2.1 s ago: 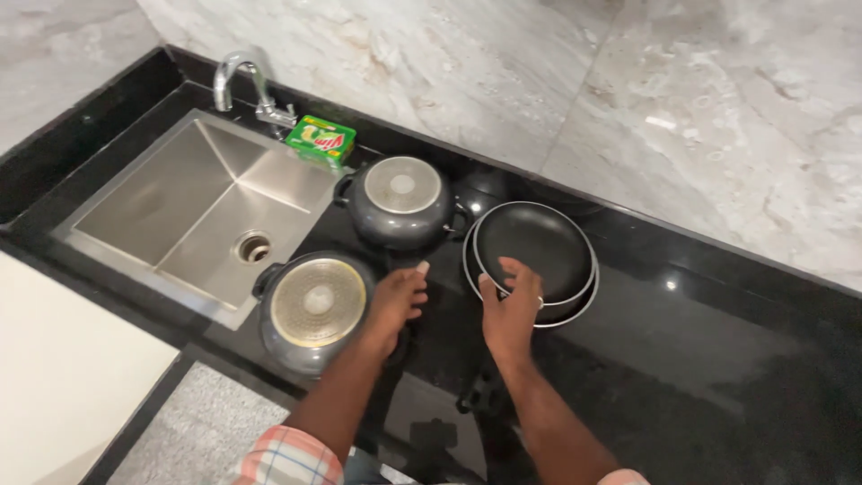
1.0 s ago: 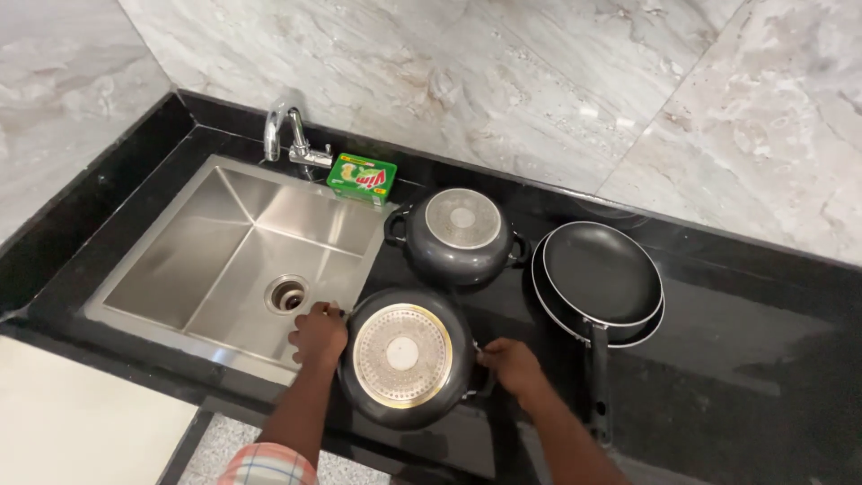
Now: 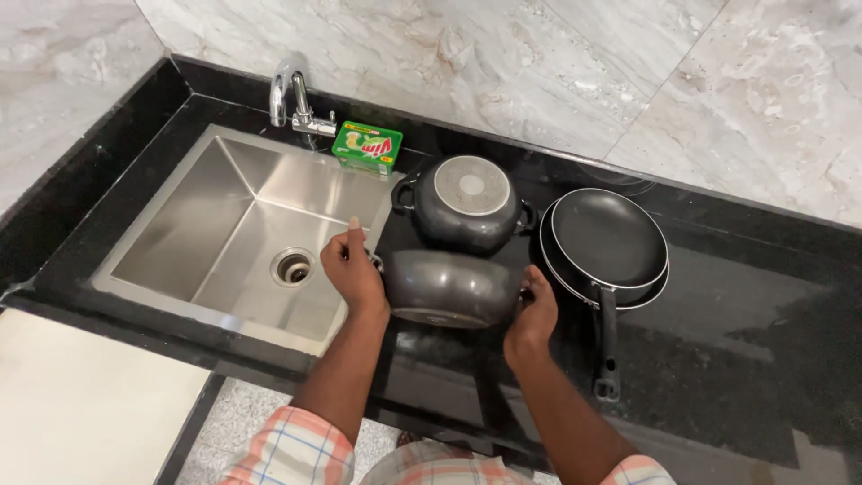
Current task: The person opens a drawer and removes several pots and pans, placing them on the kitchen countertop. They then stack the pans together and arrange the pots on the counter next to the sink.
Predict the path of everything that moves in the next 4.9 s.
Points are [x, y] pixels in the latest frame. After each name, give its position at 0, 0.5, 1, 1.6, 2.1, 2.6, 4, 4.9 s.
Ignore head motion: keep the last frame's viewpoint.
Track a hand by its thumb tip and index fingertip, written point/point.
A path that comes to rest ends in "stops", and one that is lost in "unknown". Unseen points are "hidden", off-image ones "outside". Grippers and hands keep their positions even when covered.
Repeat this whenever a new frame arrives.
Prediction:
wide black two-handled pot: [448, 288] [480, 277] [569, 256] [612, 236] [608, 240] [619, 235] stops
smaller black two-handled pot: [465, 202] [465, 202] [465, 202] [465, 202] [465, 202] [465, 202] [438, 219] [442, 196]
left hand: [355, 224]/[366, 243] [379, 254]/[365, 225] [461, 217]/[474, 216] [531, 197]/[534, 193] [531, 203]/[525, 201] [469, 168]/[467, 173] [371, 218]/[367, 211] [372, 192]/[355, 189]
right hand: [537, 283]/[530, 268] [556, 274]/[570, 247] [650, 261]/[661, 242] [685, 256]/[687, 241] [689, 252]/[697, 247] [566, 177]/[578, 160] [481, 204]/[503, 209] [483, 180]/[519, 176]

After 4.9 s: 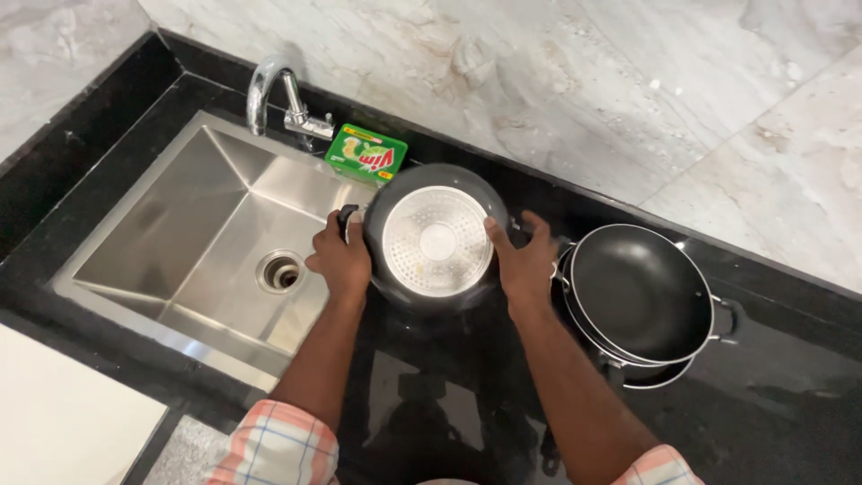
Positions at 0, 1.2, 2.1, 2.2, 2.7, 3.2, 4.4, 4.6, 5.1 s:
smaller black two-handled pot: [435, 237] [637, 293] stops
left hand: [355, 220]/[337, 212] [563, 235]/[555, 214] [344, 138]/[340, 113] [327, 137]/[327, 112] [326, 177]/[324, 154] [352, 178]/[321, 162] [223, 72]/[241, 76] [233, 79]/[265, 93] [216, 55]/[257, 75]
right hand: [485, 224]/[528, 216] [735, 327]/[743, 313] [646, 253]/[671, 245] [622, 241]/[644, 230] [603, 228]/[622, 216] [598, 222]/[616, 212] [480, 212]/[479, 207] [448, 217]/[447, 211] [364, 254]/[361, 248]

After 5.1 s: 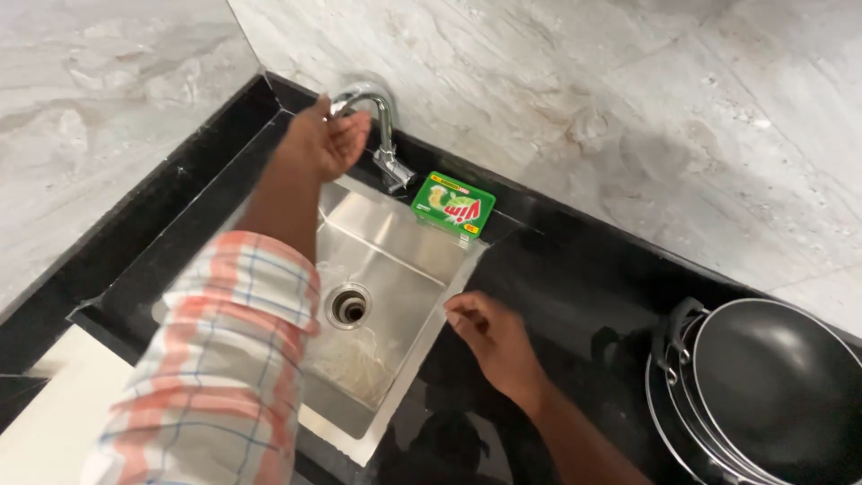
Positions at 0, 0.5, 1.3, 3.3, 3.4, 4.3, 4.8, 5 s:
wide black two-handled pot: [714, 434] [714, 434] [714, 434] [714, 434] [714, 434] [714, 434] [697, 424] [699, 434]
smaller black two-handled pot: [781, 391] [781, 391] [781, 391] [781, 391] [781, 391] [781, 391] [747, 381] [746, 387]
small black frying pan: [707, 447] [707, 447] [707, 447] [707, 447] [707, 447] [707, 447] [685, 435] [683, 441]
large black frying pan: [687, 454] [687, 454] [687, 454] [687, 454] [687, 454] [687, 454] [696, 466] [695, 472]
left hand: [321, 95]/[356, 115] [396, 162]/[389, 184] [403, 197]/[393, 208] [692, 387]/[686, 379] [707, 398]/[700, 389] outside outside outside
right hand: [453, 318]/[449, 309] [451, 332]/[448, 324] [458, 350]/[455, 342] unknown

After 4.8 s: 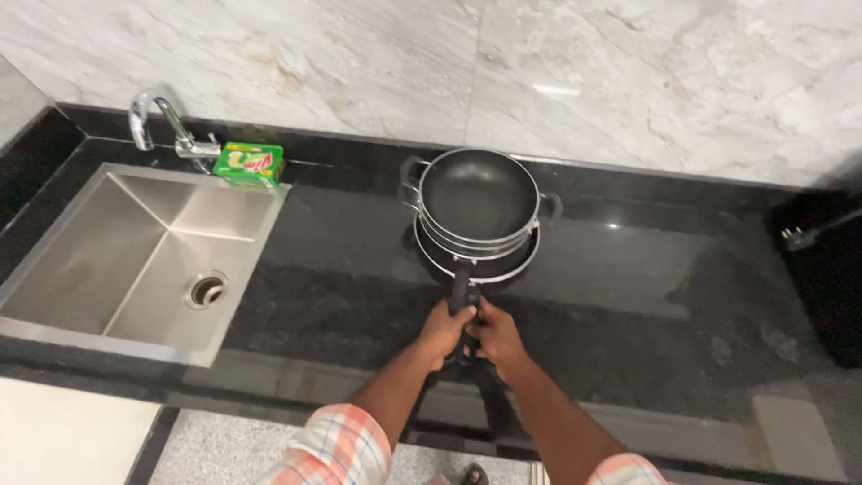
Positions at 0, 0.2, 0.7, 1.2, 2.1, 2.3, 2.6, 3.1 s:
wide black two-handled pot: [474, 244] [472, 247] [423, 237] [362, 227] [326, 216] [318, 217] stops
smaller black two-handled pot: [478, 195] [475, 198] [425, 189] [363, 180] [330, 171] stops
small black frying pan: [469, 255] [464, 257] [416, 246] [356, 238] [323, 227] stops
large black frying pan: [477, 269] [474, 271] [422, 262] [365, 252] [336, 242] stops
left hand: [472, 308]/[468, 307] [466, 310]/[464, 306] [420, 305]/[421, 300] [362, 294]/[367, 292] [340, 270]/[322, 262] [337, 261]/[307, 243] [365, 270]/[347, 244] [448, 325]/[444, 313]
right hand: [465, 326]/[464, 302] [459, 326]/[457, 297] [414, 320]/[414, 290] [355, 308]/[356, 280] [340, 289]/[346, 276] [357, 288]/[368, 277] [390, 289]/[394, 282] [457, 328]/[455, 320]

